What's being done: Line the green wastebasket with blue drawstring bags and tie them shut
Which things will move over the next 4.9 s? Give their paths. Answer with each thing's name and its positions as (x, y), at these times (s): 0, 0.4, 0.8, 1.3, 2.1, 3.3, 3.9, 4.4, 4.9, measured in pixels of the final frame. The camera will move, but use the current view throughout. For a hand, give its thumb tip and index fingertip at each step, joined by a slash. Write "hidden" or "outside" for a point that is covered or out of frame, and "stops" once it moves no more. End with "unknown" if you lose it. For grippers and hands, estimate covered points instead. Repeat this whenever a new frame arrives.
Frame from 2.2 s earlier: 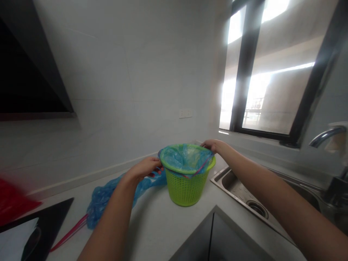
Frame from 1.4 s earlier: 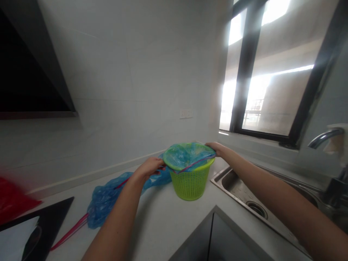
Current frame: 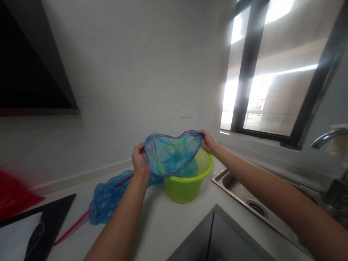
blue bag with red drawstring: (173, 154) (180, 155) (180, 157) (183, 153) (179, 150) (180, 151) (178, 150) (181, 151) (184, 150)
left hand: (144, 144)/(144, 148) (151, 144)/(153, 146) (157, 158)/(155, 155) (143, 149)/(143, 150) (128, 137)/(125, 136) (134, 141)/(131, 140) (148, 142)/(146, 137) (139, 140)/(139, 140) (142, 136)/(144, 130)

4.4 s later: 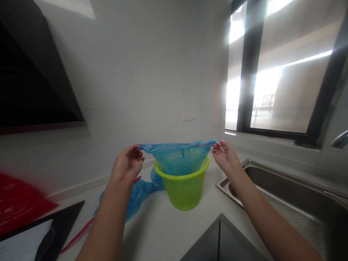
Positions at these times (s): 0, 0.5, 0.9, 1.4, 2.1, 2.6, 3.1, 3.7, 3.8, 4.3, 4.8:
blue bag with red drawstring: (179, 157) (182, 155) (184, 156) (181, 156) (184, 164) (188, 164) (190, 165) (192, 166) (192, 166) (187, 164) (184, 166)
left hand: (137, 148)/(136, 148) (139, 144)/(140, 137) (158, 148)/(146, 137) (140, 144)/(137, 142) (170, 139)/(168, 136) (188, 145)/(184, 140) (191, 145)/(187, 145) (193, 155)/(193, 153) (191, 154)/(192, 155) (183, 147)/(184, 146) (180, 148)/(182, 149)

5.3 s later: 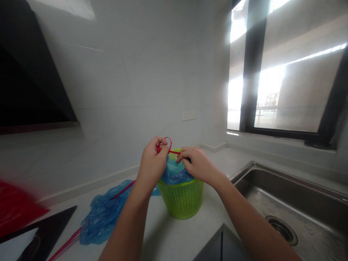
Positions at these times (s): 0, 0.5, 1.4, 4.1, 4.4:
blue bag with red drawstring: (177, 171) (178, 176) (174, 160) outside outside
blue bag with purple drawstring: hidden hidden hidden (203, 157) (212, 148)
left hand: (169, 146)/(167, 147) (180, 153)/(177, 165) (143, 144)/(136, 142) unknown
right hand: (185, 160)/(177, 166) (187, 153)/(179, 158) (200, 141)/(207, 149) (210, 150)/(212, 144) (215, 129)/(213, 118)

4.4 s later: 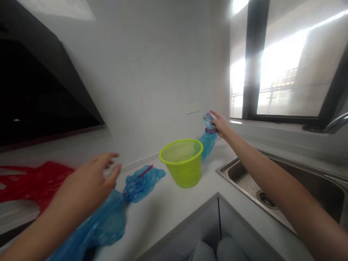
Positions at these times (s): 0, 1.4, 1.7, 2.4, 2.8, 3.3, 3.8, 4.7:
blue bag with purple drawstring: (208, 138) hidden (175, 121) (185, 152) (188, 154) (186, 152) (185, 156) (186, 153)

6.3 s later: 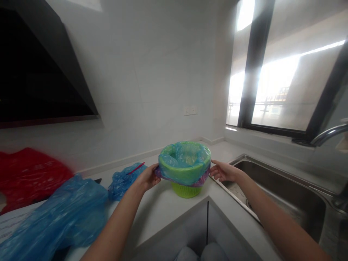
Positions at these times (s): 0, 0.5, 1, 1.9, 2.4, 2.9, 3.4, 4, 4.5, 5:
green plastic wastebasket: (185, 173) (186, 175) (186, 172) (182, 172) (183, 172) (183, 170) (182, 172) (183, 175) (176, 176) (173, 175)
blue bag with purple drawstring: (185, 162) (185, 156) (185, 155) (181, 156) (182, 156) (182, 157) (181, 158) (182, 160) (175, 160) (171, 160)
left hand: (160, 164)/(158, 168) (162, 154)/(160, 155) (164, 159)/(163, 155) unknown
right hand: (210, 163)/(213, 169) (207, 149)/(215, 154) (202, 152)/(202, 149) (204, 157)/(207, 161) (207, 149)/(210, 154) (205, 148)/(205, 152) (200, 152)/(202, 151) (200, 153)/(201, 153) (198, 158)/(199, 159) (195, 157)/(196, 157)

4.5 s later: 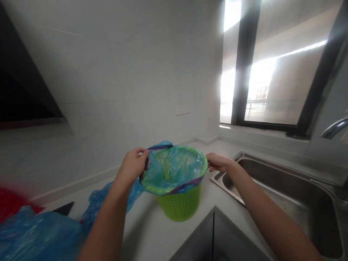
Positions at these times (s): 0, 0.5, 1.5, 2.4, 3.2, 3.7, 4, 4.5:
green plastic wastebasket: (177, 188) (173, 189) (179, 183) (181, 183) (185, 187) stops
blue bag with purple drawstring: (173, 168) (169, 170) (176, 163) (173, 160) (182, 166) (176, 161) (175, 164) (173, 159)
left hand: (151, 151)/(150, 155) (142, 166)/(137, 176) (151, 150)/(151, 156) (151, 152)/(146, 140) (163, 158)/(160, 162) (143, 146)/(142, 145) (143, 147)/(141, 147) (136, 145)/(134, 144)
right hand: (200, 162)/(202, 164) (197, 162)/(197, 162) (206, 155)/(198, 150) (208, 142)/(213, 137) (207, 144)/(208, 146) (210, 144)/(211, 129) (210, 155)/(203, 152) (211, 147)/(212, 150)

